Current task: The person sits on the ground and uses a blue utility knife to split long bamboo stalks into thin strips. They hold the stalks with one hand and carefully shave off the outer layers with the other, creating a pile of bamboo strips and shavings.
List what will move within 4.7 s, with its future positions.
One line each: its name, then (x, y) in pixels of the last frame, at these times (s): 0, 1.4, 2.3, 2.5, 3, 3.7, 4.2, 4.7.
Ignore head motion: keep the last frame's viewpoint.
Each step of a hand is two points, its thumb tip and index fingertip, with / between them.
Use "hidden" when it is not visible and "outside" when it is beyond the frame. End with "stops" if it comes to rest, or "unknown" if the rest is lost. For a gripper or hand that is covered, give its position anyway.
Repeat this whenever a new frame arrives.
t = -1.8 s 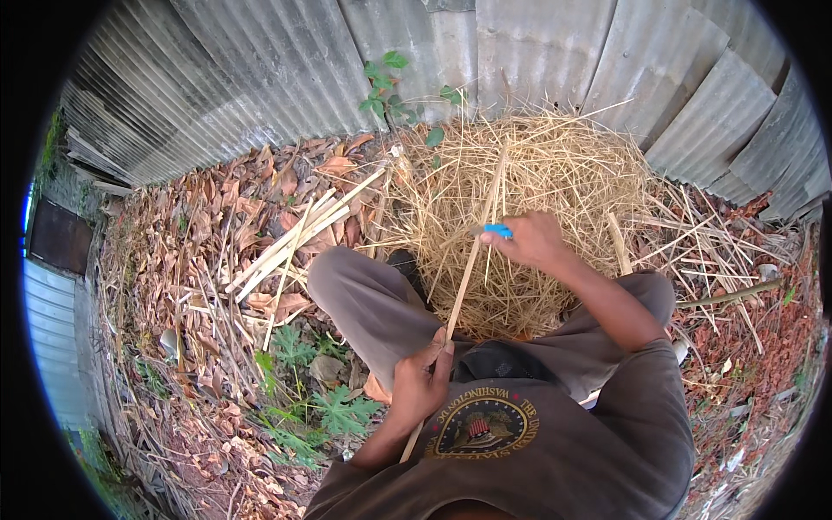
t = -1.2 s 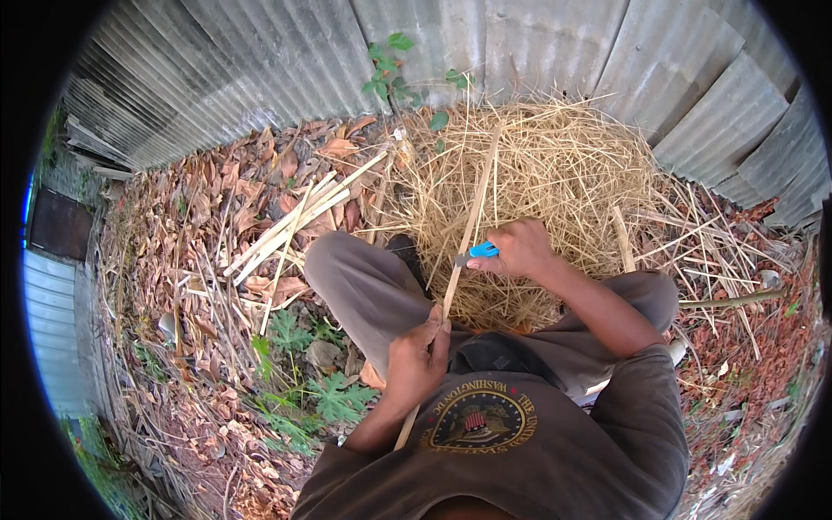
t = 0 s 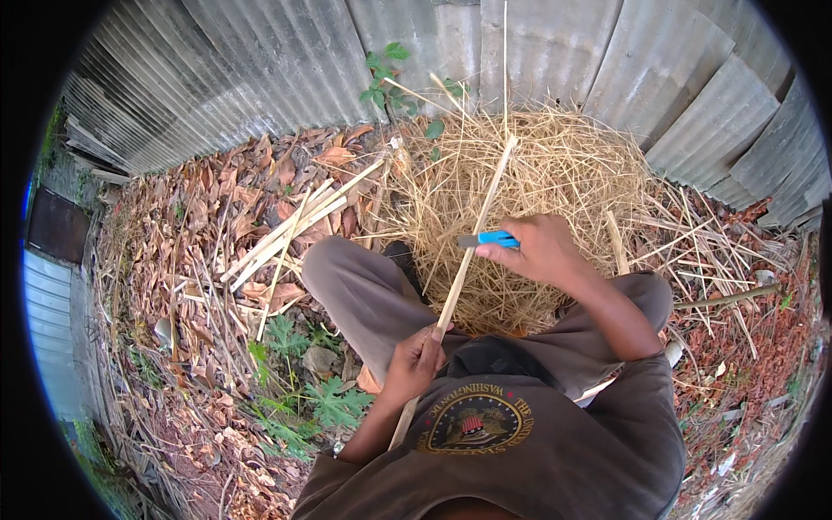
blue utility knife: (497, 239) (485, 223) (537, 167) (525, 191) (478, 247) (480, 241) (495, 218) (531, 183)
long pale bamboo strip: (455, 289) (453, 268) (465, 290) (459, 294) (444, 278) (454, 276) (456, 287) (458, 301)
left hand: (436, 332)/(451, 329) (440, 304)/(456, 302) (445, 340)/(459, 337) (437, 338)/(455, 335) (433, 329)/(439, 322) (443, 322)/(447, 310) (443, 335)/(451, 322) (437, 361)/(450, 352)
right hand: (481, 259)/(514, 253) (468, 235)/(500, 222) (523, 157)/(538, 188) (523, 162)/(530, 202) (463, 251)/(498, 249) (462, 265)/(500, 242) (480, 233)/(511, 218) (515, 173)/(539, 199)

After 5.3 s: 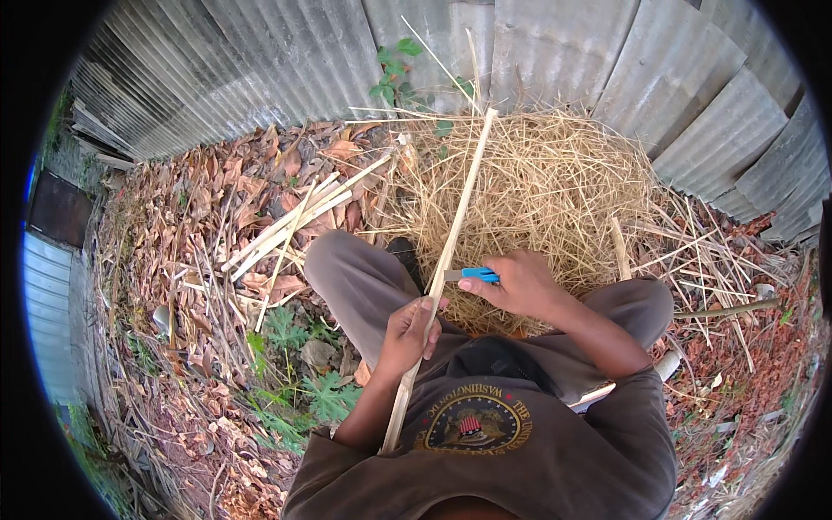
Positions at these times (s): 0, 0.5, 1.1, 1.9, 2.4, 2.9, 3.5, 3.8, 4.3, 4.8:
blue utility knife: (481, 274) (493, 251) (489, 230) (537, 175) (542, 187) (498, 253) (550, 184) (567, 171) (499, 233) (489, 235)
long pale bamboo strip: (439, 278) (461, 263) (458, 263) (471, 287) (475, 288) (465, 269) (483, 288) (481, 291) (445, 279) (451, 274)
left hand: (427, 302)/(447, 303) (440, 303)/(460, 302) (445, 298)/(460, 304) (446, 339)/(463, 346) (448, 337)/(461, 329) (441, 316)/(459, 300) (453, 342)/(469, 320) (451, 349)/(462, 325) (434, 325)/(435, 299) (444, 325)/(441, 299)
right hand: (466, 281)/(499, 279) (470, 268)/(509, 257) (471, 250)/(508, 230) (530, 175)/(557, 181) (549, 158)/(547, 200) (475, 269)/(513, 258) (532, 185)/(559, 192) (551, 161)/(569, 188) (489, 236)/(506, 244) (470, 252)/(506, 234)

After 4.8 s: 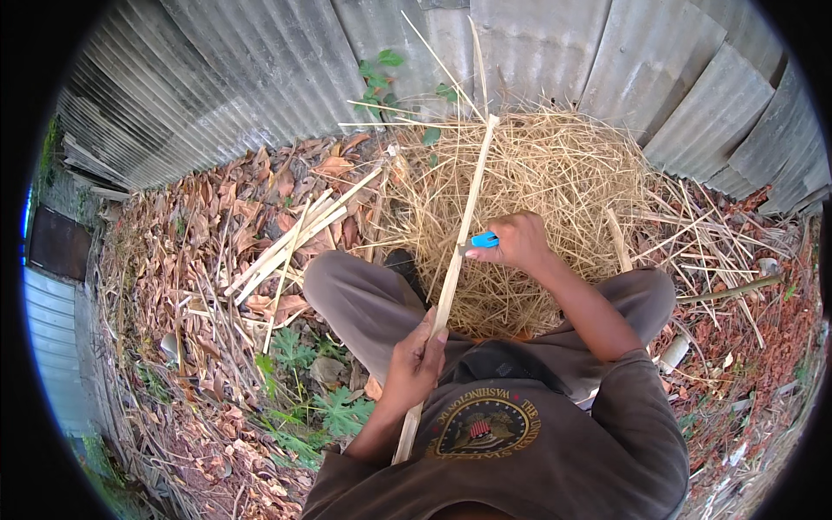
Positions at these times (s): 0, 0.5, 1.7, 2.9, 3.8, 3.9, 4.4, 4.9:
blue utility knife: (485, 240) (532, 175) (495, 233) (484, 260) (538, 181) (531, 188) (476, 239) (480, 244)
long pale bamboo strip: (450, 283) (469, 305) (452, 285) (455, 284) (469, 305) (463, 303) (436, 293) (447, 294)
left hand: (446, 334)/(442, 308) (460, 355)/(459, 328) (438, 347)/(440, 316) (440, 348)/(443, 317) (446, 375)/(450, 345) (442, 369)/(443, 341) (430, 351)/(426, 324) (439, 347)/(436, 325)
right hand: (467, 259)/(502, 238) (513, 179)/(542, 191) (478, 235)/(506, 242) (464, 284)/(502, 264) (523, 179)/(543, 199) (517, 184)/(527, 211) (465, 255)/(484, 244) (466, 259)/(501, 244)

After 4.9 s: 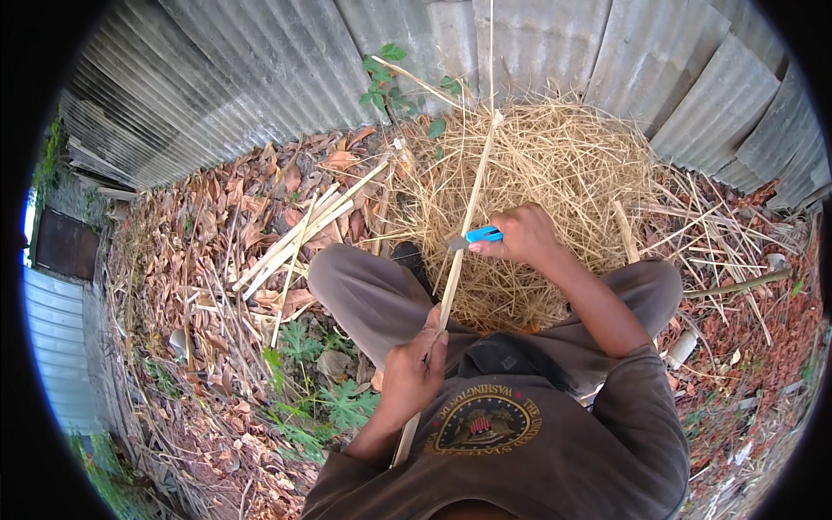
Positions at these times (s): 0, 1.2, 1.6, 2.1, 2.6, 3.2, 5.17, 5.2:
blue utility knife: (485, 235) (486, 241) (487, 240) (518, 186) (530, 185) (494, 242) (509, 209) (508, 212)
long pale bamboo strip: (451, 285) (449, 279) (454, 282) (467, 292) (464, 300) (458, 279) stops
left hand: (442, 338)/(439, 316) (440, 329)/(440, 302) (446, 335)/(444, 309) (454, 347)/(451, 324) (450, 347)/(453, 319) (448, 337)/(447, 308) (445, 331)/(452, 299) (445, 331)/(452, 299)
right hand: (470, 250)/(505, 236) (469, 251)/(504, 251) (471, 256)/(505, 242) (500, 191)/(534, 198) (528, 157)/(531, 201) (477, 259)/(515, 247) (492, 228)/(526, 212) (491, 229)/(525, 211)

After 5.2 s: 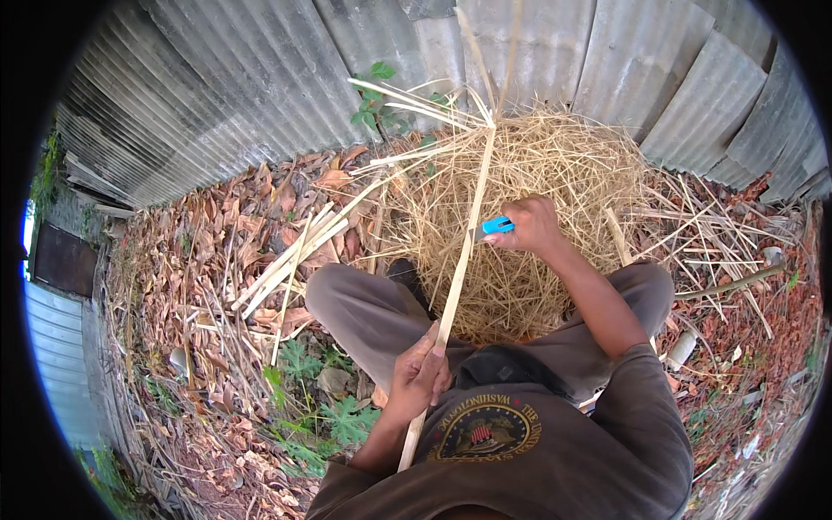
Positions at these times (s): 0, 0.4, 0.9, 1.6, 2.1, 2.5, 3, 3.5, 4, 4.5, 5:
blue utility knife: (498, 226) (539, 159) (534, 213) (491, 252) (549, 184) (524, 210) (478, 275) (484, 248) (511, 207) (498, 213) (492, 250)
long pale bamboo strip: (454, 294) (472, 306) (483, 303) (458, 290) (480, 320) (461, 308) (432, 293) (447, 291) (457, 302) (458, 296) (458, 292)
left hand: (439, 346)/(445, 315) (450, 369)/(457, 342) (463, 360)/(466, 334) (447, 347)/(447, 318) (461, 372)/(464, 339) (446, 359)/(449, 333) (427, 341)/(423, 313) (445, 344)/(436, 313) (443, 370)/(440, 330) (453, 370)/(450, 327) (447, 372)/(446, 327)
right hand: (482, 244)/(515, 225) (523, 160)/(546, 172) (548, 186)/(536, 226) (474, 271)/(512, 250) (526, 186)/(549, 200) (527, 182)/(532, 226) (464, 288)/(494, 282) (468, 261)/(507, 258) (492, 212)/(523, 229) (489, 221)/(524, 223) (473, 274)/(509, 260)

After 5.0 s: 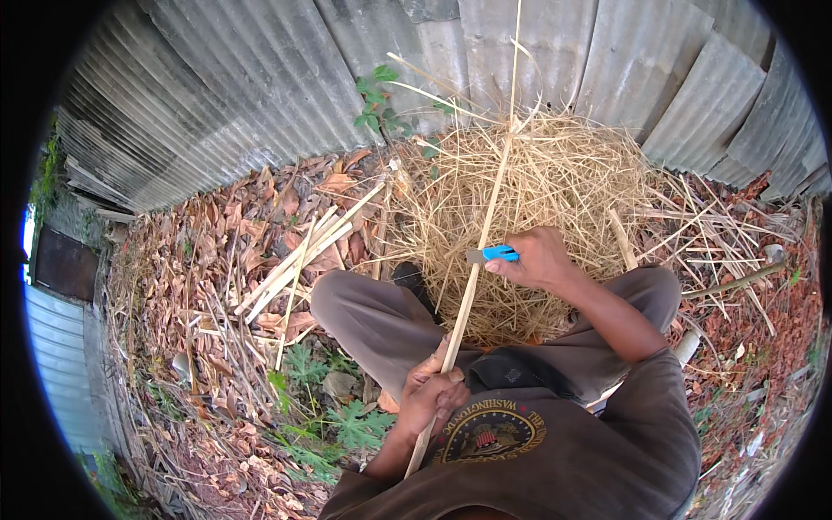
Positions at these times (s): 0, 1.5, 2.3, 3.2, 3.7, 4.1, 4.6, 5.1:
blue utility knife: (501, 253) (547, 180) (493, 256) (521, 172) (529, 163) (533, 160) (536, 175) (493, 251)
long pale bamboo strip: (468, 296) (487, 316) (455, 291) (456, 284) (473, 289) (485, 293) (473, 295) (462, 282)
left hand: (458, 376)/(456, 331) (473, 381)/(473, 344) (443, 350)/(450, 324) (440, 359)/(446, 326) (453, 367)/(452, 331) (469, 373)/(468, 336) (463, 341)/(469, 314) (451, 339)/(453, 307)
right hand: (482, 277)/(517, 263) (527, 183)/(554, 197) (480, 260)/(503, 269) (504, 179)/(532, 190) (515, 167)/(537, 175) (516, 164)/(539, 172) (528, 149)/(543, 187) (477, 270)/(515, 252)

